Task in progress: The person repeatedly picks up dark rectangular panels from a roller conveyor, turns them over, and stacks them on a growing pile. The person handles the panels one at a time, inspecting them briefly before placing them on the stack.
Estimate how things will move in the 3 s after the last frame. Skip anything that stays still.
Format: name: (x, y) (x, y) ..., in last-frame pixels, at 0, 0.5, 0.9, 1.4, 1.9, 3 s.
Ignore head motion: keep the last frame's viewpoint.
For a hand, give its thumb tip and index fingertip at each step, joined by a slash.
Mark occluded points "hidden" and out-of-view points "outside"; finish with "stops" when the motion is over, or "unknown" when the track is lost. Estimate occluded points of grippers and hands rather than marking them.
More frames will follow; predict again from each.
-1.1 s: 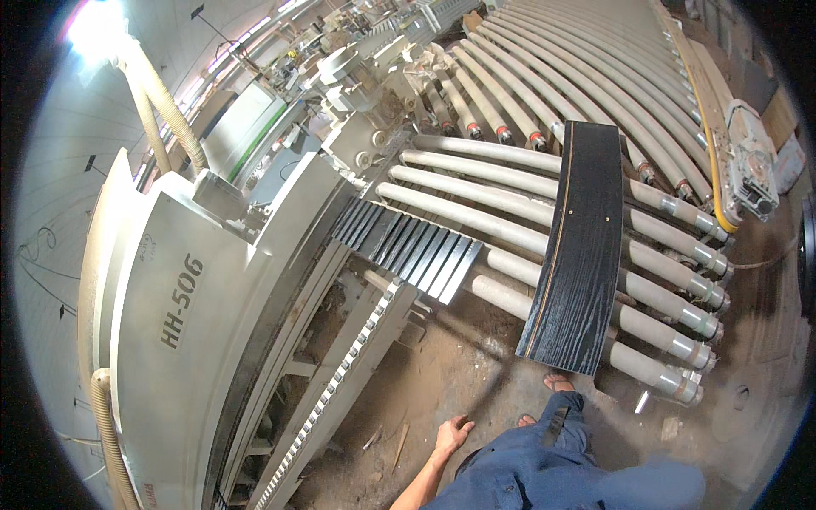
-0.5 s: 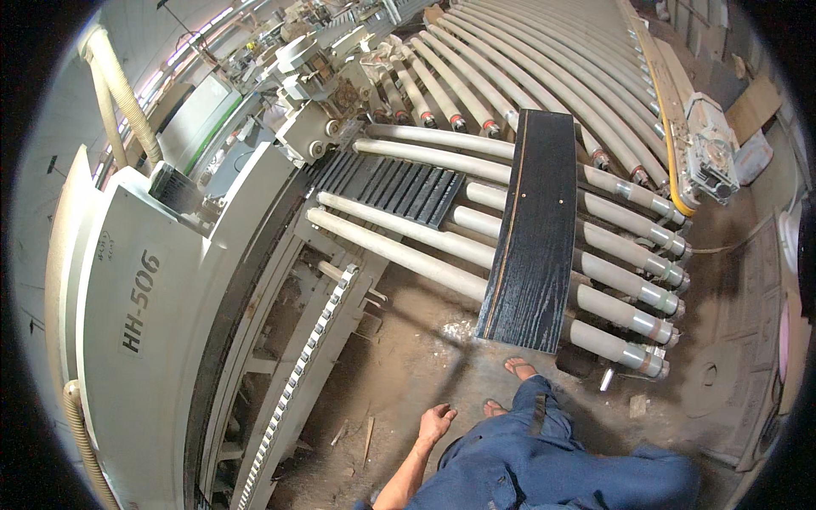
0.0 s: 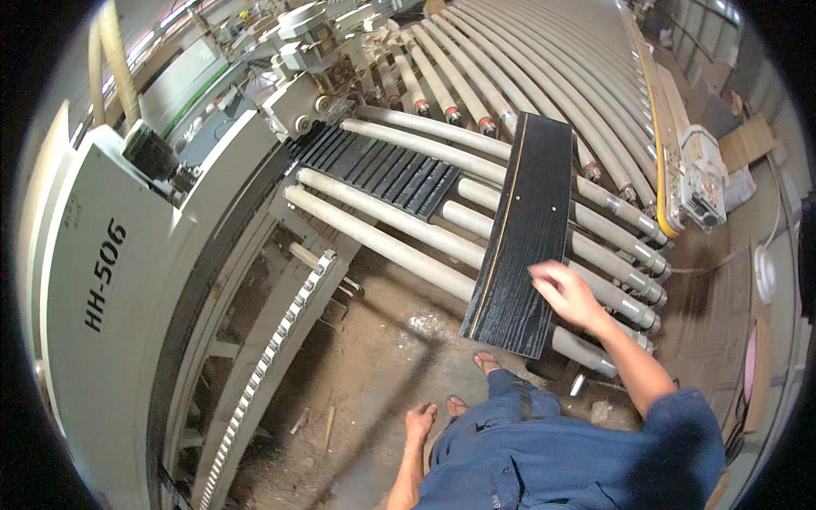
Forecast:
black grooved rectangular panel: (377, 167) (370, 171) (361, 217) (393, 266) (536, 243) (527, 236)
left hand: (433, 406)/(428, 404) (433, 387)/(426, 382) (401, 358)/(400, 345) (379, 386)/(368, 354) (465, 354)/(466, 327) (485, 357)/(485, 357)
right hand: (538, 288)/(535, 279) (444, 201)/(437, 198) (405, 310)/(403, 296) (443, 311)/(448, 285) (538, 262)/(561, 243) (559, 244)/(568, 230)

